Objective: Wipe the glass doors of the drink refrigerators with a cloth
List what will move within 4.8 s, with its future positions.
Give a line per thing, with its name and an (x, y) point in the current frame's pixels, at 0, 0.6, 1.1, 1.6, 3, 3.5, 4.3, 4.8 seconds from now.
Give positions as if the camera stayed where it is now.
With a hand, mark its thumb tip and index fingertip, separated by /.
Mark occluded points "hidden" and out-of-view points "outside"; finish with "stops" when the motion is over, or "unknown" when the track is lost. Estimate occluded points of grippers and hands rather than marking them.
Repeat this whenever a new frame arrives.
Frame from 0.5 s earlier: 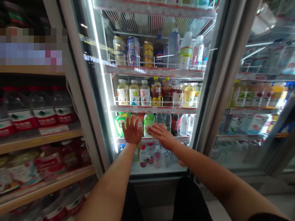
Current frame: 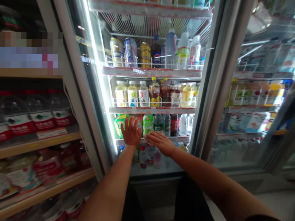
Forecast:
small pale cloth: (149, 138) (167, 140) (179, 126) (177, 100) (156, 113) (150, 117) (140, 107) (139, 107)
left hand: (139, 127)/(137, 119) (139, 128)/(137, 118) (139, 127)/(136, 118) (139, 127)/(137, 118) (156, 124)/(160, 114) (151, 122)/(152, 115) (143, 112)/(144, 107) unknown
right hand: (154, 145)/(146, 141) (176, 142)/(166, 139) (187, 131)/(179, 125) (182, 110)/(178, 101) (168, 117)/(167, 97) (170, 125)/(168, 101) stops

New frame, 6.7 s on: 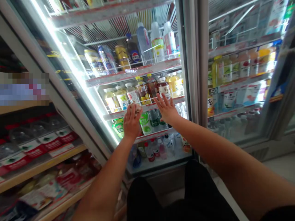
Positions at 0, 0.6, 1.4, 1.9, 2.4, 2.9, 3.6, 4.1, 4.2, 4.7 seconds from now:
small pale cloth: (137, 109) (132, 104) (133, 100) (130, 98) (128, 101) (133, 113) (113, 110) (117, 114) (127, 120) (133, 119)
left hand: (136, 116)/(141, 107) (132, 111)/(133, 100) (134, 111)/(138, 101) (133, 110)/(136, 98) (130, 111)/(134, 101) (129, 118)/(135, 109) (118, 120)/(120, 111) (120, 122)/(122, 112) (124, 125)/(128, 115) (130, 122)/(135, 113)

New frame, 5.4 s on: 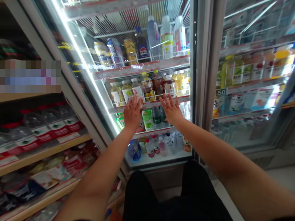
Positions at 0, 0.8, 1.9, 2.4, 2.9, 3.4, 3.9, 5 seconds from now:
small pale cloth: (138, 101) (144, 88) (133, 103) (122, 108) (126, 116) (139, 129) (139, 129) (146, 112)
left hand: (138, 110)/(143, 100) (145, 99)/(151, 89) (133, 111)/(140, 103) (124, 117)/(129, 106) (125, 123)/(130, 113) (133, 134)/(141, 126) (136, 134)/(143, 126) (151, 116)/(151, 108)
right hand: (167, 118)/(160, 98) (167, 117)/(160, 100) (166, 119)/(160, 101) (167, 119)/(160, 101) (166, 119)/(160, 101) (167, 120)/(161, 102) (167, 120)/(160, 101) (156, 119)/(147, 108)

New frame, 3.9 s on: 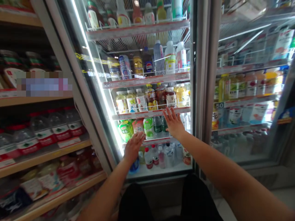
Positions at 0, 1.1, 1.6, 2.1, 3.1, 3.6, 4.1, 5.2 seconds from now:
small pale cloth: (141, 136) (149, 120) (154, 124) (152, 117) (166, 100) (175, 110) (176, 108) (154, 113)
left hand: (137, 142)/(145, 134) (153, 124)/(154, 116) (139, 120)/(137, 111) stops
right hand: (168, 128)/(163, 111) (158, 127)/(150, 116) (156, 133)/(151, 126) (154, 120)/(149, 117) (167, 107)/(161, 105) (176, 111)/(171, 110) (178, 110)/(173, 108) (156, 116)/(151, 112)

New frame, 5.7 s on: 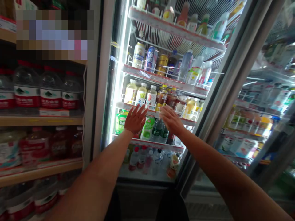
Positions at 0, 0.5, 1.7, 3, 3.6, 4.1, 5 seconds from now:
small pale cloth: (163, 112) (164, 103) (148, 107) (180, 145) (166, 134) (166, 130) (161, 134)
left hand: (145, 118)/(148, 108) (127, 122)/(127, 112) (127, 122)/(126, 112) (131, 133)/(131, 122) (133, 136)/(132, 126) (138, 135)/(138, 126) (146, 133)/(148, 124)
right hand: (163, 118)/(158, 115) (160, 114)/(157, 105) (146, 118)/(141, 109) (181, 149)/(180, 140) (165, 141)/(166, 132) (164, 136)/(165, 127) (161, 141)/(159, 132)

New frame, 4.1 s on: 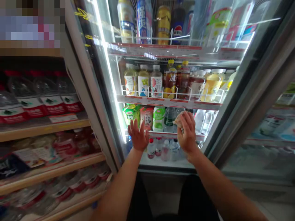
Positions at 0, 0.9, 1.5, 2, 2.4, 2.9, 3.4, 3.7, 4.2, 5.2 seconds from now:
small pale cloth: (180, 122) (174, 125) (165, 140) (166, 130) (166, 129) (171, 121) (171, 106) (172, 111) (178, 116) (166, 119)
left hand: (147, 129)/(144, 121) (155, 126)/(156, 117) (155, 126)/(156, 117) (155, 126)/(155, 116) (155, 126)/(155, 116) (155, 126)/(155, 116) (155, 126)/(155, 116) (155, 126)/(155, 116) (155, 125)/(155, 116) (164, 124)/(170, 117)
right hand: (178, 128)/(178, 119) (175, 134)/(171, 125) (171, 145)/(162, 139) (170, 135)/(162, 128) (170, 134)/(161, 127) (174, 127)/(168, 118) (171, 115)/(168, 101) (173, 119)/(169, 107) (178, 124)/(175, 111) (185, 123)/(188, 111)

